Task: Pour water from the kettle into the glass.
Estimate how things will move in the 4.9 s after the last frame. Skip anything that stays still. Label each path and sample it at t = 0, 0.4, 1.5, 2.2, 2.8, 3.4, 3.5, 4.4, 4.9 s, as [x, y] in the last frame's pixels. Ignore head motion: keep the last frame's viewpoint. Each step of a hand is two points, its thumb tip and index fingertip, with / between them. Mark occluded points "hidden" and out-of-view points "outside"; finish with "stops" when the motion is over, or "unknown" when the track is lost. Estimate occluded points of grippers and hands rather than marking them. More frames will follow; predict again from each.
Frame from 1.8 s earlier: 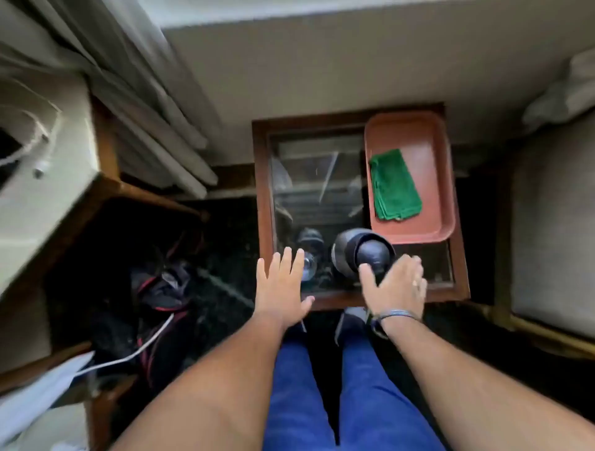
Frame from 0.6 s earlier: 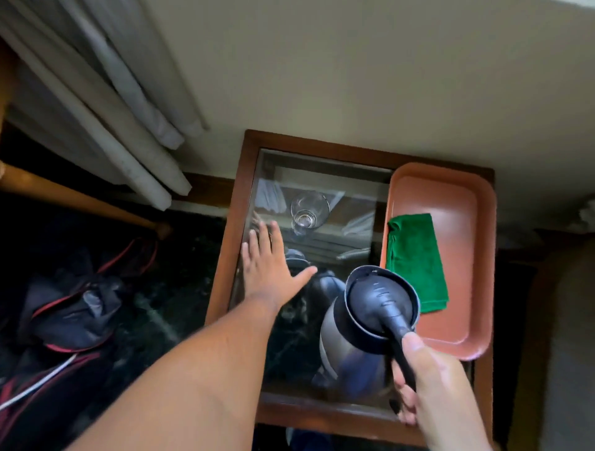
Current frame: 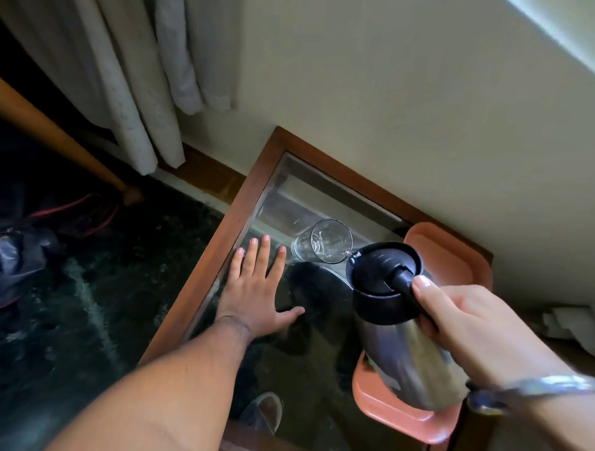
steel kettle with black lid: [400, 330] [416, 308] [427, 295] [439, 311] [459, 315] [463, 304] [465, 304] [486, 313] [439, 307]
right hand: [415, 272]/[433, 335] [392, 239]/[436, 297] [368, 219]/[413, 253] [371, 227]/[416, 261] [385, 226]/[438, 264] [379, 219]/[428, 252] [377, 219]/[426, 252] [392, 216]/[446, 257] [364, 223]/[398, 251]

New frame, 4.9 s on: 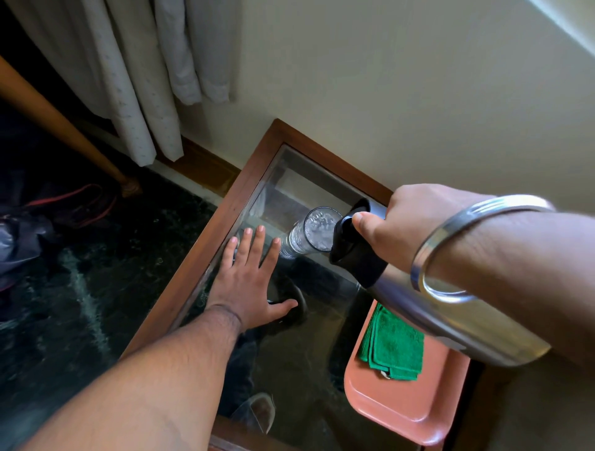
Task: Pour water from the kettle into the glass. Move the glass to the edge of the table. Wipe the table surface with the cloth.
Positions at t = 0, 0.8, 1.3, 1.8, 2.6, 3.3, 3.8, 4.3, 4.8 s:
steel kettle with black lid: [432, 298] [341, 343] [303, 394] [296, 399] [302, 402] stops
clear drinking glass: [315, 232] [315, 232] [315, 232] [283, 268] [224, 383] [219, 373] stops
folded green cloth: [393, 344] [393, 344] [393, 344] [393, 344] [393, 344] [395, 321] [396, 322] [418, 306] [346, 269]
left hand: [297, 301]/[274, 237] [295, 298]/[275, 237] [346, 288]/[354, 198] [292, 314]/[307, 258] [263, 433]/[256, 351] [264, 267]/[263, 216] stops
right hand: [356, 208]/[390, 238] [428, 313]/[375, 326] outside outside outside [397, 308]/[405, 292] [402, 304]/[413, 287] [428, 280]/[421, 286] [333, 252]/[359, 222]

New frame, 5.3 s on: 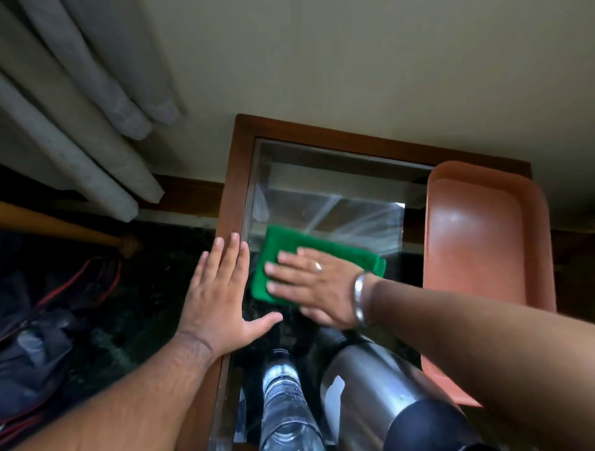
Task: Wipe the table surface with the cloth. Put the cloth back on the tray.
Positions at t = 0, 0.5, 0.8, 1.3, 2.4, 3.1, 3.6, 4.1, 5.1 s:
folded green cloth: [314, 268] [329, 274] [317, 258] [329, 261] [281, 289] [348, 198] [318, 231] [327, 275] [475, 278]
left hand: [279, 316]/[242, 245] [281, 323]/[241, 248] [282, 323]/[242, 247] [282, 323]/[243, 247] [281, 165]/[287, 141] [269, 332]/[243, 277] [268, 333]/[246, 274] [268, 334]/[247, 275] [483, 216]/[476, 179]
right hand: [303, 308]/[274, 282] [330, 291]/[297, 281] [302, 280]/[275, 247] [330, 280]/[296, 264] [286, 317]/[243, 302] [319, 194]/[325, 158] [294, 249]/[281, 211] [321, 308]/[282, 283] [496, 311]/[509, 310]

